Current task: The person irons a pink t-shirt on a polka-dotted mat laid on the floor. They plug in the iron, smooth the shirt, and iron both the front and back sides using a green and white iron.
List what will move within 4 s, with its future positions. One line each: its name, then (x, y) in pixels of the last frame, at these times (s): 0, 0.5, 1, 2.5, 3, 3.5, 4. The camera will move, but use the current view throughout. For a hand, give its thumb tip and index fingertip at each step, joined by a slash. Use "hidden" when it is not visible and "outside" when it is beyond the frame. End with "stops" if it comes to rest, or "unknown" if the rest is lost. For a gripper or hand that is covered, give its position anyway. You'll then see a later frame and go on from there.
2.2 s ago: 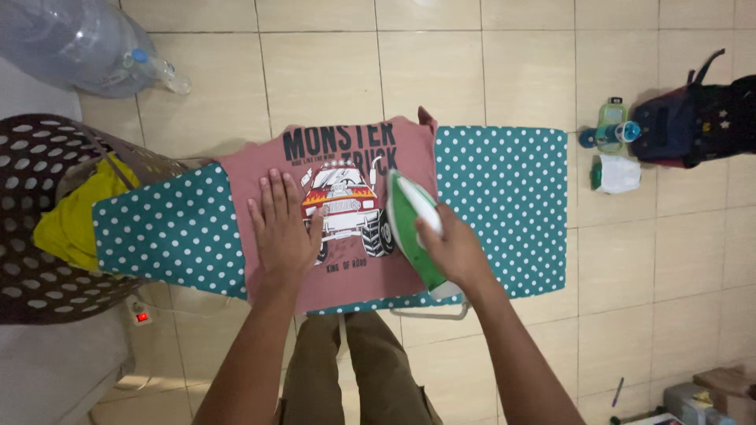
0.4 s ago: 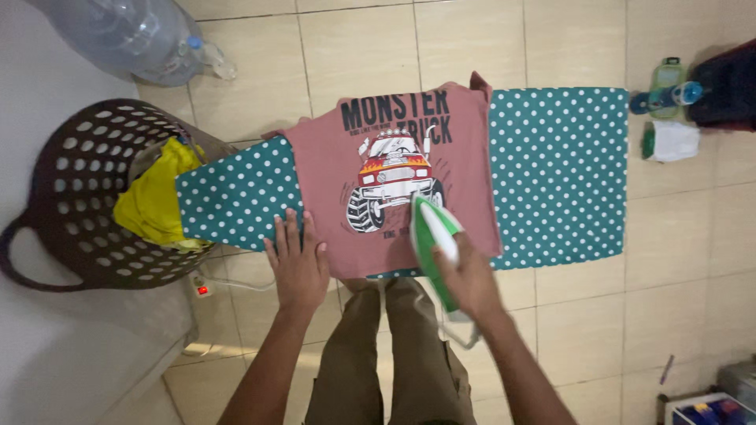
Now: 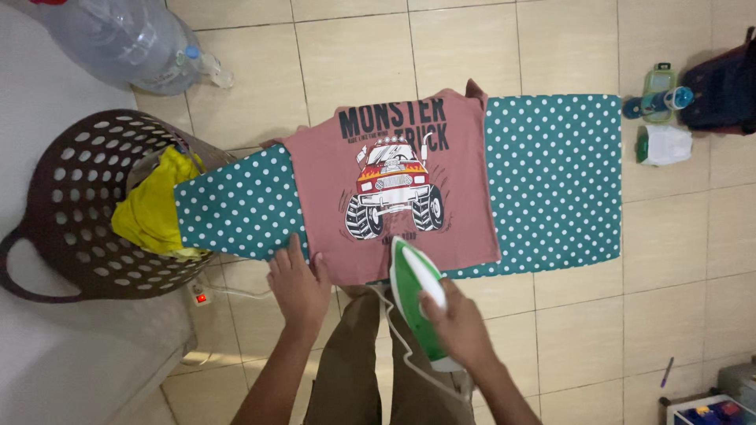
green and white iron: (419, 301) (424, 197) (397, 284) (353, 270) (455, 250) (430, 192) (447, 150)
pink monster truck t-shirt: (392, 189) (394, 184) (392, 183) (387, 182) (382, 182) stops
left hand: (320, 257)/(293, 235) (311, 253)/(298, 240) (307, 252)/(297, 240) (294, 260)/(283, 260) (305, 260)/(292, 250) (377, 220)/(347, 189) (378, 222)/(350, 191)
right hand: (424, 294)/(434, 285) (422, 196)/(428, 181) (383, 306)/(395, 290) (327, 287)/(347, 277) (453, 245)/(468, 244) (432, 180)/(448, 184) (450, 126)/(468, 134)

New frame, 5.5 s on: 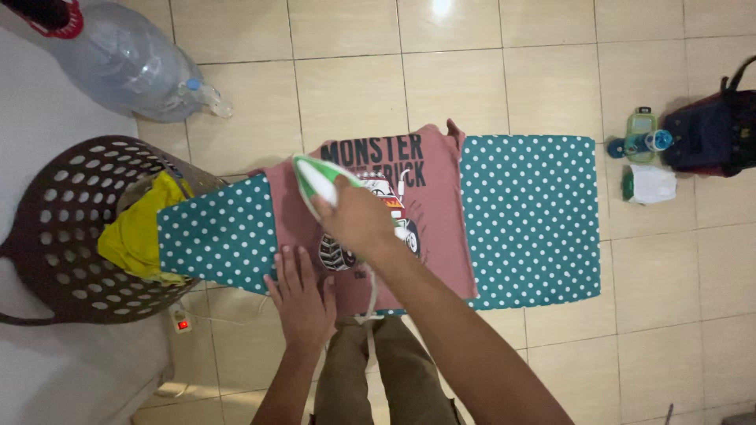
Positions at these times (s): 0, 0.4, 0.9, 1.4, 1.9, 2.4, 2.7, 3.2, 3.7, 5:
green and white iron: (335, 196) (391, 195) (458, 233) (387, 317) (175, 230) (167, 234) stops
pink monster truck t-shirt: (372, 222) (372, 222) (372, 222) (372, 222) (372, 222) (370, 223) (361, 206) (436, 45) (357, 263) (363, 224)
left hand: (329, 278)/(300, 249) (328, 276)/(305, 246) (325, 275)/(300, 244) (310, 285)/(298, 275) (194, 264)/(175, 262) (216, 291)/(167, 275) (337, 271)/(321, 243) (298, 86)/(300, 60) (346, 356)/(335, 349) (376, 237)/(356, 202)
right hand: (319, 198)/(342, 186) (389, 174)/(409, 171) (467, 214)/(480, 227) (393, 324)/(398, 306) (212, 285)/(215, 261) (297, 270)/(305, 268) (330, 230)/(321, 239) (623, 46)/(567, 26) (438, 331)/(439, 340) (474, 221)/(479, 202)

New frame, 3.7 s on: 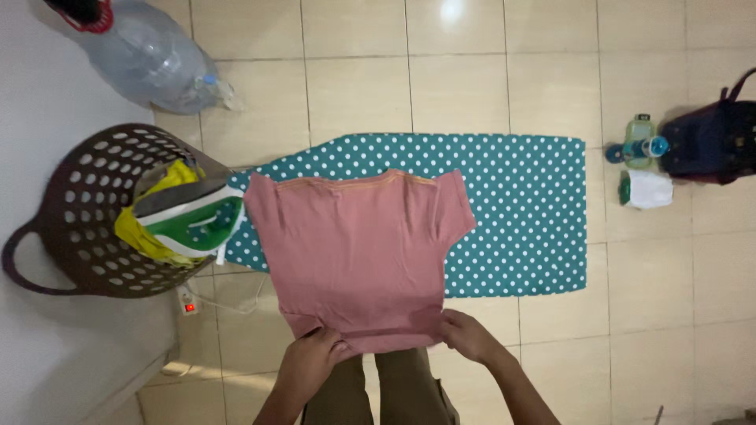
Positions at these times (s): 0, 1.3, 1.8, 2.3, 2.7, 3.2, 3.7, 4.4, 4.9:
green and white iron: (193, 220) (193, 220) (193, 220) (190, 217) (279, 260) (326, 244) (275, 196) (258, 215) (258, 204)
pink monster truck t-shirt: (360, 257) (366, 219) (366, 219) (366, 219) (372, 217) (368, 217) (371, 218) (352, 211) (352, 211)
left hand: (347, 344)/(337, 337) (379, 232)/(360, 198) (327, 271)/(313, 247) (185, 295)/(175, 286) (257, 184)/(242, 189) (264, 209)/(252, 206) (248, 216)/(235, 212) (218, 217)/(226, 197) (224, 213)/(226, 195)
right hand: (437, 325)/(438, 335) (472, 220)/(478, 202) (373, 238)/(374, 228) (179, 267)/(187, 244) (286, 293)/(285, 274) (344, 255)/(339, 242) (283, 172)/(277, 185) (257, 196)/(263, 209) (255, 184)/(264, 191)

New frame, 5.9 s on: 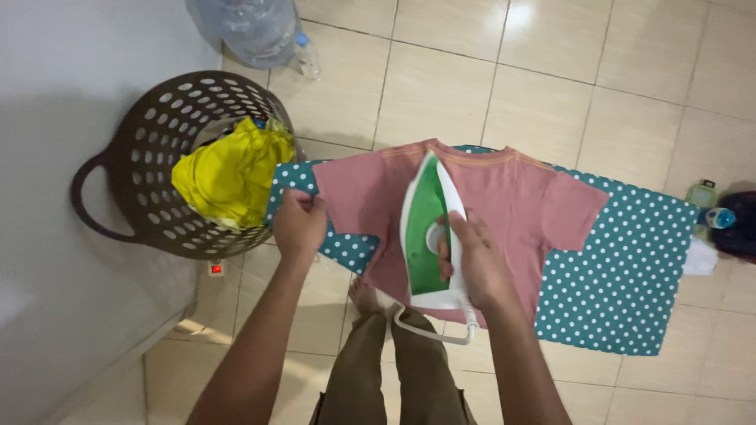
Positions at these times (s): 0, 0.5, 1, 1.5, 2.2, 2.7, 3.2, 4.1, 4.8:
green and white iron: (432, 234) (413, 210) (397, 262) (422, 182) (410, 243) (501, 259) (484, 202) (489, 210) (521, 206)
left hand: (322, 197)/(309, 198) (365, 203)/(360, 181) (361, 213)/(362, 191) (359, 212)/(361, 187) (372, 216)/(356, 185) (364, 216)/(354, 183) (431, 220)/(420, 184) (434, 225)/(411, 186) (433, 226)/(411, 188)
right hand: (454, 216)/(438, 222) (420, 193)/(415, 200) (398, 254)/(404, 252) (428, 157)/(436, 158) (406, 236)/(417, 235) (514, 246)/(509, 261) (492, 191)/(501, 193) (495, 193)/(499, 196) (540, 182)/(532, 195)

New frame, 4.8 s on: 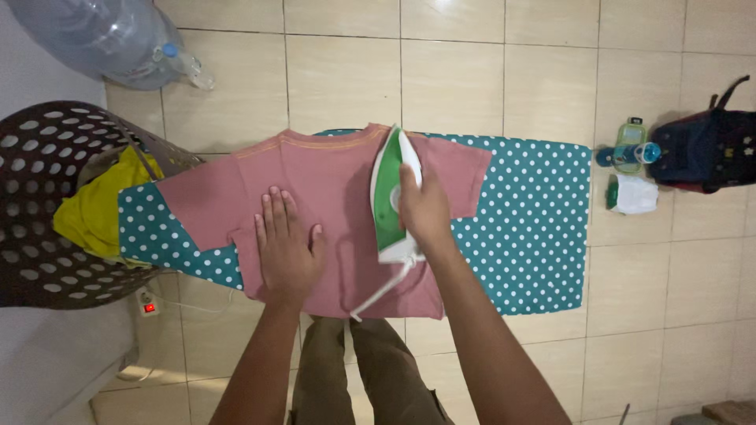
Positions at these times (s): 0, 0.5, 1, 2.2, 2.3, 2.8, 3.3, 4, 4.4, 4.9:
green and white iron: (396, 194) (394, 186) (414, 277) (471, 211) (466, 206) (455, 220) (445, 189) (452, 196) (471, 234) (387, 273)
left hand: (317, 228)/(283, 194) (317, 229)/(283, 194) (317, 230)/(283, 194) (387, 227)/(375, 190) (388, 226)/(375, 189) (387, 228)/(375, 189) (384, 230)/(372, 191) (384, 229)/(372, 191) (382, 230)/(370, 190) (279, 269)/(272, 249)
right hand: (405, 166)/(408, 180) (404, 154)/(406, 171) (425, 266)/(424, 274) (474, 191)/(475, 209) (468, 182)/(465, 197) (456, 201)/(459, 206) (451, 167)/(456, 172) (456, 173)/(460, 181) (479, 218)/(480, 225) (387, 258)/(402, 246)

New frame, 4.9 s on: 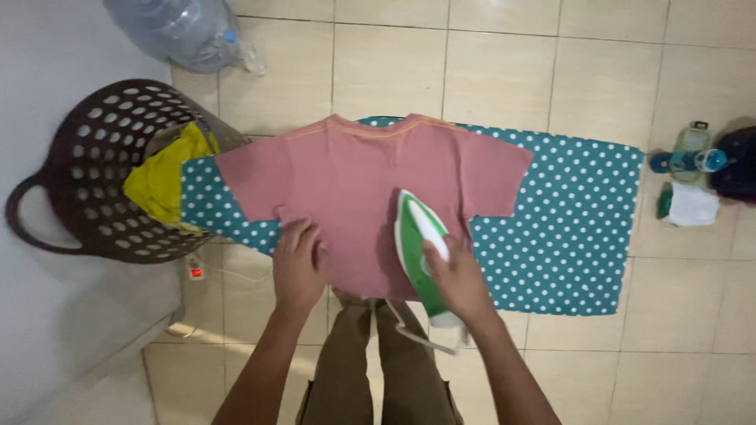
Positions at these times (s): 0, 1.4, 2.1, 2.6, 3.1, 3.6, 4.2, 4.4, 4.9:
green and white iron: (424, 254) (343, 251) (421, 257) (234, 221) (203, 200) (202, 203) (168, 203) stops
pink monster truck t-shirt: (378, 205) (384, 203) (372, 208) (348, 219) (381, 208) (399, 205) (399, 199) (397, 196) (388, 192)
left hand: (322, 244)/(316, 224) (290, 237)/(284, 237) (295, 241)/(283, 240) (215, 240)/(205, 234) (207, 232)/(183, 239) (222, 239)/(189, 235) (297, 147)/(289, 156) (274, 127)/(266, 130) (285, 138)/(283, 141)
right hand: (425, 238)/(440, 230) (323, 260)/(346, 256) (430, 235)/(427, 254) (216, 280)/(209, 239) (444, 146)/(454, 130) (519, 167)/(535, 154) (557, 149)/(566, 153) (562, 122)/(571, 125) (486, 173)/(491, 185)

